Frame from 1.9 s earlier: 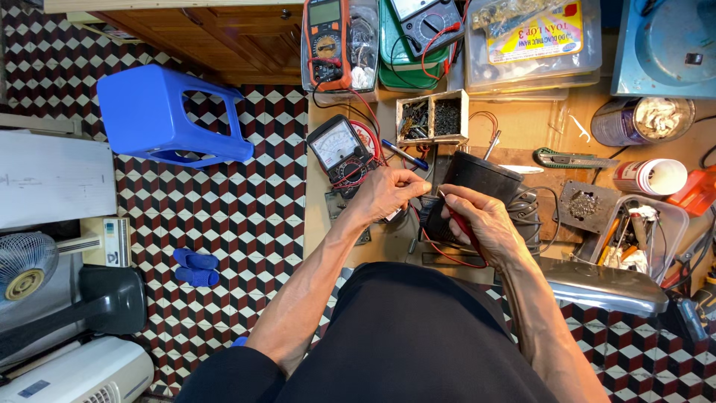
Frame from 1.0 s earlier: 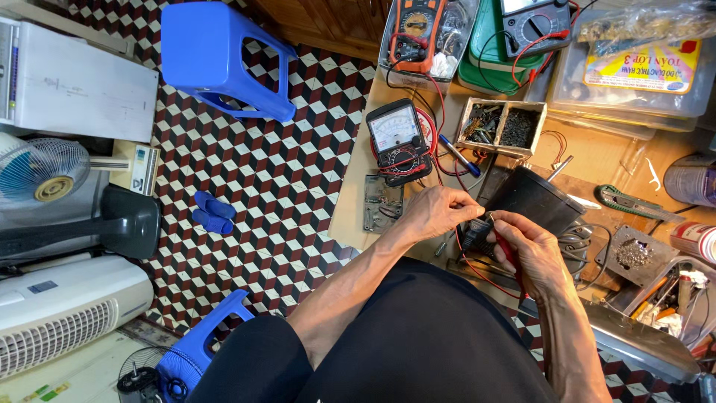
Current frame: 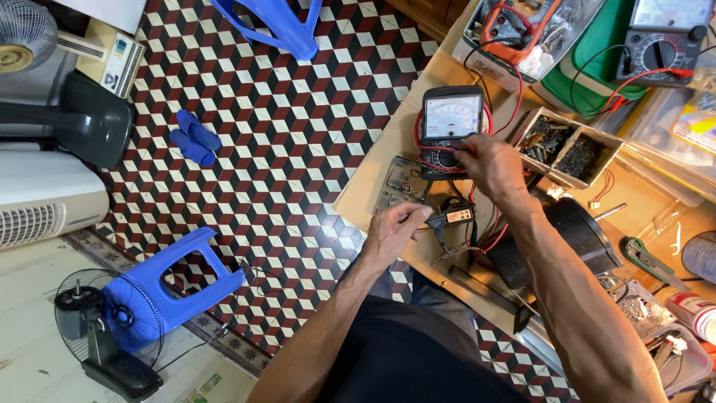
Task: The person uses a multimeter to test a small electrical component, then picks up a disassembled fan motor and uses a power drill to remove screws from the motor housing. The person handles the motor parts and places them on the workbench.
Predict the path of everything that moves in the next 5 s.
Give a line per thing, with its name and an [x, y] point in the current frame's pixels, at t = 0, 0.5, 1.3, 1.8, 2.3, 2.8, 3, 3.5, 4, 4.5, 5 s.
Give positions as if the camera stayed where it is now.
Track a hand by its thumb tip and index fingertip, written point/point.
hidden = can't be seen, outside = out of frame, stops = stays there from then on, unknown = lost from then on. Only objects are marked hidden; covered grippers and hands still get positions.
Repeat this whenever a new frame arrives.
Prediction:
black analog multimeter wrapped in red lead: [451, 132] [443, 136] [451, 140] [455, 136] [439, 141] stops
red test probe: [479, 157] [457, 173] [413, 172] [423, 159] [502, 316] [588, 355] [611, 336] [622, 303] [662, 285] [641, 285] [605, 302]
black test probe: [407, 219] [394, 233] [375, 256] [394, 245] [436, 250] [549, 290] [571, 276] [628, 261] [669, 239] [629, 243] [572, 259]
black power plug with cord: [435, 224] [421, 242] [399, 266] [417, 256] [461, 277] [564, 323] [581, 310] [613, 291] [656, 271] [628, 273] [584, 288]
left hand: [428, 213]/[429, 213] [414, 231]/[416, 230] [392, 256]/[397, 255] [411, 245]/[414, 246] [460, 261]/[459, 254] [579, 311]/[565, 298] [606, 303]/[591, 287] [668, 287]/[637, 271] [711, 258]/[676, 250] [670, 259]/[639, 256] [614, 276]/[584, 271]
right hand: [454, 153]/[460, 148] [428, 171]/[436, 166] [397, 177]/[413, 178] [408, 165]/[422, 167] [499, 278]/[490, 259] [597, 331]/[580, 304] [610, 309]/[591, 287] [629, 285]/[607, 266] [670, 266]/[645, 249] [647, 268]/[626, 252] [609, 285]/[592, 266]

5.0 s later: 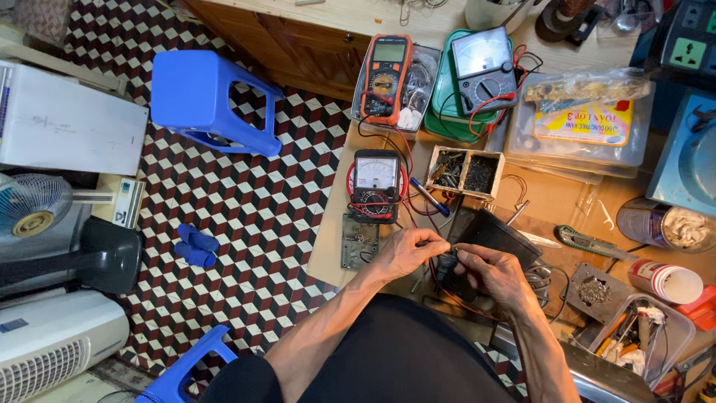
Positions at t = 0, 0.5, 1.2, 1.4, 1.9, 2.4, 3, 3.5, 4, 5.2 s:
red test probe: [471, 269] [439, 291] [428, 296] [428, 295] [431, 298] [433, 293] [430, 290] [433, 289] [436, 286] [437, 284]
black test probe: [424, 243] [392, 268] [379, 272] [381, 271] [384, 272] [386, 268] [383, 266] [386, 265] [390, 263] [391, 261]
black power plug with cord: [446, 262] [415, 287] [403, 291] [404, 290] [408, 292] [409, 287] [406, 285] [409, 284] [413, 281] [414, 279]
left hand: [447, 246]/[441, 249] [411, 273]/[412, 275] [398, 278]/[399, 279] [399, 276]/[402, 276] [401, 278]/[406, 277] [403, 273]/[407, 275] [401, 272]/[404, 273] [404, 271]/[406, 273] [408, 268]/[410, 270] [410, 265]/[411, 267]
right hand: [464, 254]/[459, 246] [433, 279]/[428, 269] [420, 285]/[419, 274] [421, 284]/[419, 272] [426, 287]/[422, 274] [427, 281]/[421, 271] [426, 280]/[420, 268] [428, 280]/[424, 267] [432, 276]/[425, 265] [433, 273]/[427, 262]

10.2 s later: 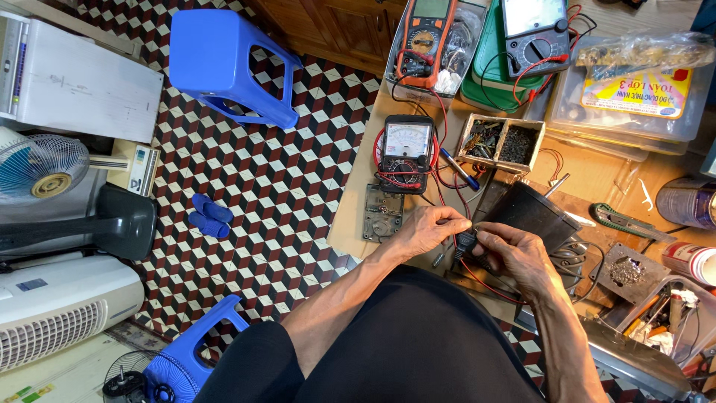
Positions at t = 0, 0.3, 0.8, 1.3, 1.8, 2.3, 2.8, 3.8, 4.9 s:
red test probe: [492, 251] [493, 253] [492, 250] [491, 253] [492, 253] [494, 251] [495, 250] [472, 254] hidden
black test probe: [444, 221] [444, 221] [444, 218] [442, 218] [444, 220] [447, 218] [447, 216] [425, 226] [366, 202]
black power plug with cord: [465, 241] [466, 242] [466, 239] [465, 239] [465, 240] [468, 238] [468, 237] [447, 245] [387, 202]
left hand: [468, 225]/[463, 229] [468, 225]/[463, 231] [468, 222]/[466, 226] [466, 222]/[463, 228] [469, 224]/[465, 229] [471, 221]/[466, 227] [472, 220]/[465, 226] [447, 229]/[444, 233] [378, 193]/[384, 200]
right hand: [484, 235]/[479, 227] [486, 235]/[480, 225] [486, 232]/[481, 224] [485, 233]/[480, 225] [486, 234]/[480, 226] [488, 231]/[482, 222] [489, 231]/[484, 222] [467, 238]/[462, 229] [396, 146]/[401, 148]

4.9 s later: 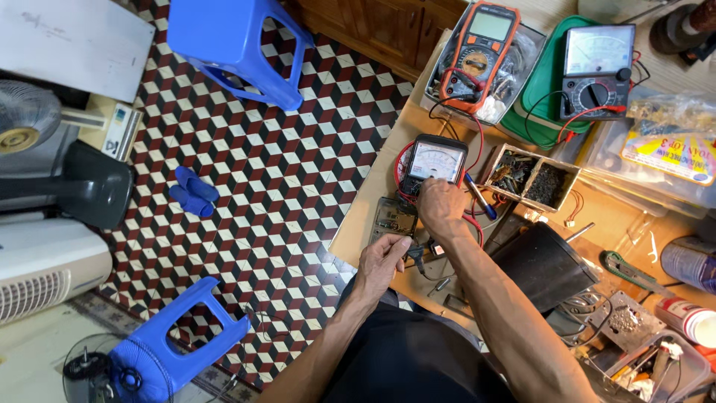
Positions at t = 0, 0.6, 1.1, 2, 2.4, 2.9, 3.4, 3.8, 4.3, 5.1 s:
black analog multimeter wrapped in red lead: [432, 171] [417, 177] [413, 185] stops
red test probe: hidden [455, 195] [431, 260] [437, 280] [437, 282] [433, 284] [431, 285] [430, 282] [430, 279] [413, 201]
black test probe: [392, 249] [380, 234] [394, 237] [400, 262] [394, 266] [391, 265] [388, 265] [388, 263] [387, 259] [363, 264]
black power plug with cord: [415, 253] [404, 242] [411, 256] [416, 279] [414, 281] [411, 282] [408, 282] [408, 280] [406, 277] [385, 275]
left hand: [407, 243]/[410, 249] [399, 230]/[401, 234] [412, 241]/[413, 239] [419, 270]/[417, 265] [414, 273]/[413, 271] [411, 272]/[410, 273] [409, 275]/[408, 274] [410, 273]/[406, 272] [408, 268]/[406, 269] [382, 265]/[383, 265]
right hand: [427, 188]/[430, 188] [412, 189]/[420, 195] [430, 252]/[424, 243] [438, 276]/[432, 264] [435, 279]/[427, 269] [433, 279]/[424, 270] [430, 279]/[422, 271] [430, 277]/[421, 269] [429, 274]/[421, 265] [401, 203]/[412, 206]

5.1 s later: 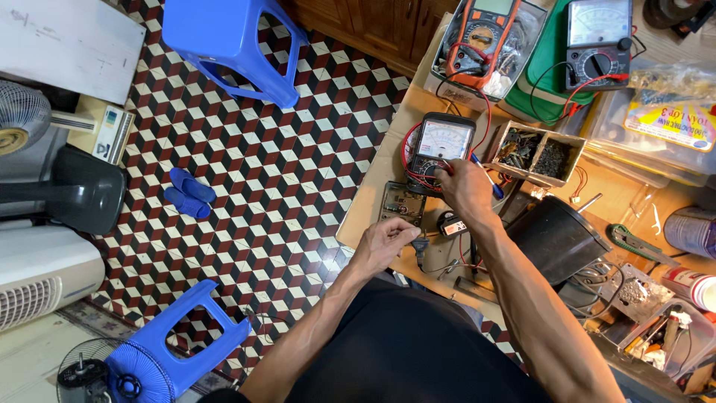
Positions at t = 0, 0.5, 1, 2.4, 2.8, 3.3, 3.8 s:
red test probe: [444, 167] [441, 165] hidden [471, 261] stops
black test probe: [395, 234] [401, 240] [404, 243] [433, 243] [429, 241] stops
black power plug with cord: [420, 244] [424, 251] [428, 252] [454, 261] [449, 258] stops
left hand: [417, 233]/[415, 235] [419, 239]/[419, 244] [423, 242]/[424, 244] [456, 249]/[451, 246] stops
right hand: [432, 168]/[443, 173] [433, 172]/[442, 168] [437, 169]/[443, 169] [474, 255]/[464, 247] stops

